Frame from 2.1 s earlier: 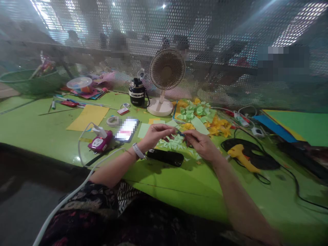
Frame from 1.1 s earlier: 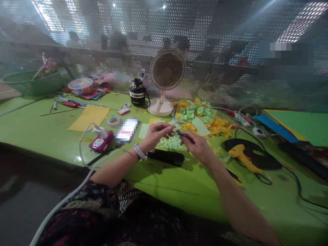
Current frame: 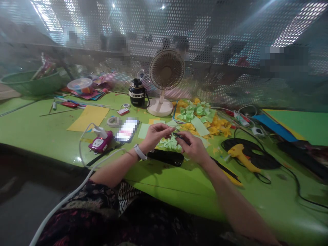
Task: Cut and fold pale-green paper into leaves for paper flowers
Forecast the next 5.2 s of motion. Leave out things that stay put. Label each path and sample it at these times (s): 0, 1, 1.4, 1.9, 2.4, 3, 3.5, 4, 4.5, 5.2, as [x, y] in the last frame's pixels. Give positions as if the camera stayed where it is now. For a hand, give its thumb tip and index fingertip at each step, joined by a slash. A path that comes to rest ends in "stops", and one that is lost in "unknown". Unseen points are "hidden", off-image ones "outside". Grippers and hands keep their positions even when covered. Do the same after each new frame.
small pale-green paper leaf: [175, 131] [177, 131] [176, 133] [175, 132] [176, 133] [176, 132] [174, 127] [174, 126] [174, 126] [171, 125]
left hand: [174, 130]/[170, 132] [175, 131]/[173, 132] [175, 131]/[172, 132] [175, 131]/[171, 133] [175, 133]/[173, 134] [175, 131]/[173, 131] [170, 125]/[169, 125] [170, 125]/[169, 126] [170, 125]/[169, 126] [168, 122]/[167, 125]
right hand: [176, 139]/[175, 136] [177, 138]/[173, 137] [177, 138]/[174, 136] [176, 139]/[176, 137] [175, 141]/[175, 140] [178, 136]/[175, 138] [177, 137]/[178, 138] [179, 136]/[181, 136] [178, 136]/[182, 137] [186, 129]/[188, 133]

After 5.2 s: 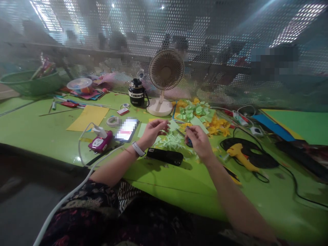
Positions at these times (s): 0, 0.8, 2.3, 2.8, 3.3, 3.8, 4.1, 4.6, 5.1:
small pale-green paper leaf: [170, 125] [177, 134] [176, 128] [178, 131] [179, 131] [179, 133] [178, 133] [176, 130] [175, 130]
left hand: [168, 122]/[167, 124] [176, 134]/[175, 135] [173, 128]/[173, 128] [176, 132]/[176, 131] [176, 133]/[175, 132] [177, 133]/[176, 133] [177, 134]/[176, 134] [174, 130]/[172, 131] [175, 131]/[173, 130]
right hand: [185, 129]/[187, 132] [176, 138]/[177, 137] [182, 134]/[181, 136] [182, 134]/[181, 140] [182, 135]/[180, 141] [181, 136]/[181, 142] [181, 137]/[180, 143] [178, 136]/[176, 133] [179, 136]/[176, 131]

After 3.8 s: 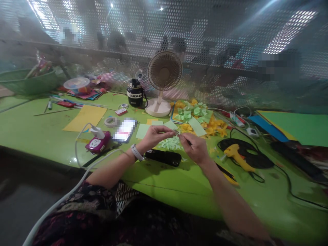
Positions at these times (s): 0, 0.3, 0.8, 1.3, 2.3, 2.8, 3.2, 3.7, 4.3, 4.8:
right hand: [180, 136]/[179, 142] [179, 138]/[178, 144] [177, 137]/[174, 134] [177, 137]/[174, 132] [177, 137]/[175, 135] [177, 137]/[174, 136] [179, 138]/[174, 138] stops

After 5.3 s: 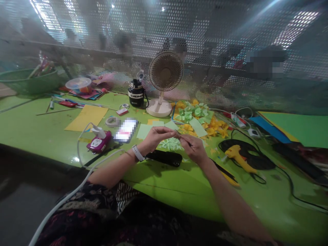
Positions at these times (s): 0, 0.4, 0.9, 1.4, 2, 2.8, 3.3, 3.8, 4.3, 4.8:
small pale-green paper leaf: [177, 135] [175, 134] [174, 128] [175, 130] [174, 129] [175, 129] [174, 130] stops
left hand: [175, 134]/[174, 133] [173, 132]/[171, 132] [171, 128]/[168, 130] [172, 130]/[169, 130] [172, 130]/[169, 130] [173, 130]/[168, 131] [172, 131]/[170, 130] stops

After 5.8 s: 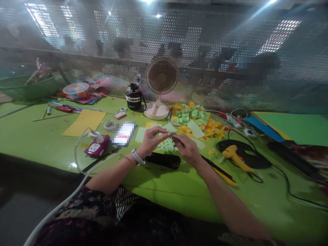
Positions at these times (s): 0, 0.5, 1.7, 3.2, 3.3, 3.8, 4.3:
blue pen-like craft tool: [178, 140] [181, 141] [183, 139] [179, 152] stops
left hand: [171, 135]/[167, 135] [169, 131]/[166, 131] [167, 131]/[165, 131] [171, 137]/[168, 137] [171, 139]/[169, 139] [172, 141]/[171, 141] [173, 140]/[171, 142]
right hand: [175, 141]/[169, 137] [175, 140]/[171, 136] [176, 136]/[175, 140] [178, 141]/[179, 143] [177, 139]/[176, 138] [174, 141]/[170, 139] [175, 140]/[170, 138]

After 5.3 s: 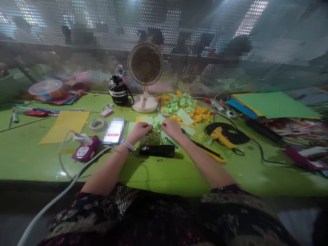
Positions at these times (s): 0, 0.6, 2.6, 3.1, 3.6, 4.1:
small pale-green paper leaf: [156, 126] [151, 127] [164, 128] stops
yellow hot glue gun: [221, 137] [221, 137] [231, 124] [186, 121] [180, 127] [181, 126]
left hand: [156, 127]/[152, 129] [153, 124]/[151, 127] [165, 129]/[157, 129] stops
right hand: [163, 125]/[162, 128] [174, 126]/[176, 126] [224, 130]/[223, 127] [178, 132]/[178, 129] [174, 136]/[173, 134] [175, 136]/[173, 131]

